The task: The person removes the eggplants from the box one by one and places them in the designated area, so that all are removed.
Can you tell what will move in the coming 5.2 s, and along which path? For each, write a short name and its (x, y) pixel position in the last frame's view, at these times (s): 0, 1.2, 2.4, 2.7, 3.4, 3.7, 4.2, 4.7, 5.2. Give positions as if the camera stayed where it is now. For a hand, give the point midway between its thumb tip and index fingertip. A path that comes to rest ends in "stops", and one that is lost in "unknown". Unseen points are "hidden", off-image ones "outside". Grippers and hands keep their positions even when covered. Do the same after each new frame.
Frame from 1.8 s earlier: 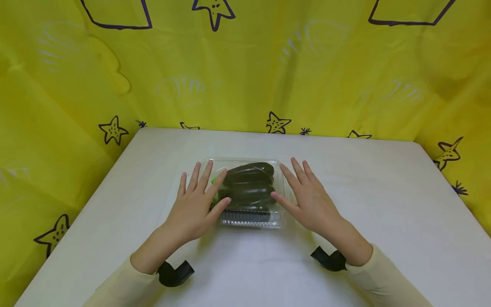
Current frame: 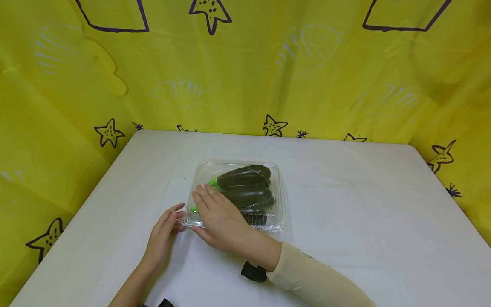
left hand: (182, 209) (188, 224) (190, 224) (189, 223) stops

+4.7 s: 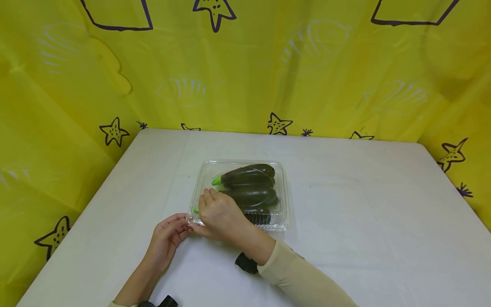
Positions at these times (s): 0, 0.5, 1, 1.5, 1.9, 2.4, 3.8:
clear plastic clamshell box: (241, 194) (241, 194) (241, 195) (241, 194) (241, 193) (240, 191) (241, 184)
right hand: (200, 209) (203, 210) (230, 215) (258, 217) (259, 209) (278, 177) (288, 113)

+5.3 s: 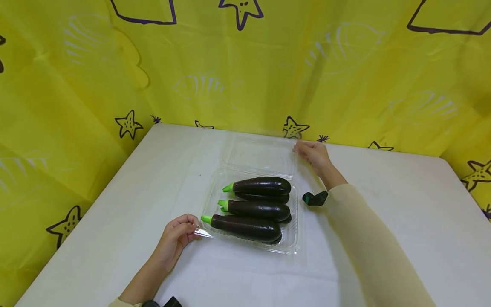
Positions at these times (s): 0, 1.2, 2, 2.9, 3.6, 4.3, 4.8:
dark purple eggplant with green stem: (261, 186) (261, 186) (261, 186) (260, 185) (260, 184) (276, 171) (297, 175)
right hand: (301, 144) (299, 148) (300, 149) (270, 184) (271, 183) (289, 177) (309, 180)

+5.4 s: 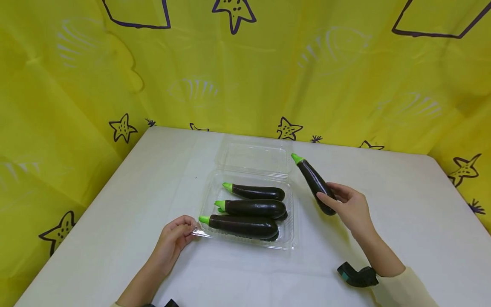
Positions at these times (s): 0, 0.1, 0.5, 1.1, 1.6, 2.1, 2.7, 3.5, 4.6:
dark purple eggplant with green stem: (316, 183) (322, 188) (322, 194) (318, 197) (318, 197) (313, 200) (313, 195) stops
right hand: (327, 189) (331, 193) (330, 200) (323, 202) (319, 204) (317, 206) (319, 195) (300, 194) (269, 201)

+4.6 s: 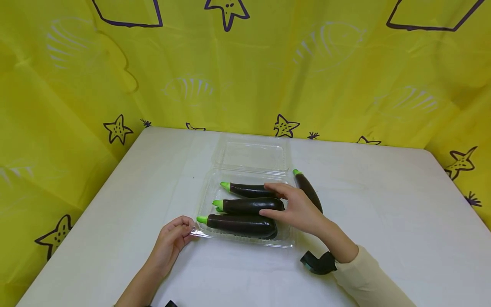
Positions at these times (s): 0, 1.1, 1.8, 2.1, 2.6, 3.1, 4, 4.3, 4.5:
dark purple eggplant with green stem: (252, 206) (251, 205) (261, 197) (270, 194) (291, 188) (310, 187) (331, 188) stops
right hand: (267, 200) (261, 206) (273, 199) (282, 197) (304, 191) (324, 191) (342, 190) stops

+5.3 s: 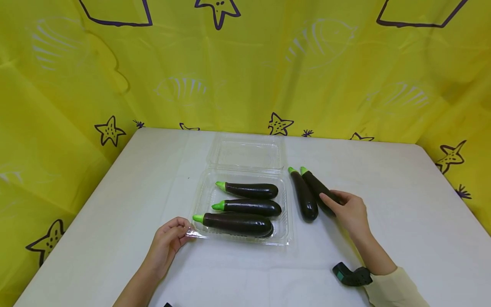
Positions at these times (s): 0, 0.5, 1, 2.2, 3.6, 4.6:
right hand: (330, 193) (328, 195) (328, 194) (330, 187) (268, 203) (244, 222)

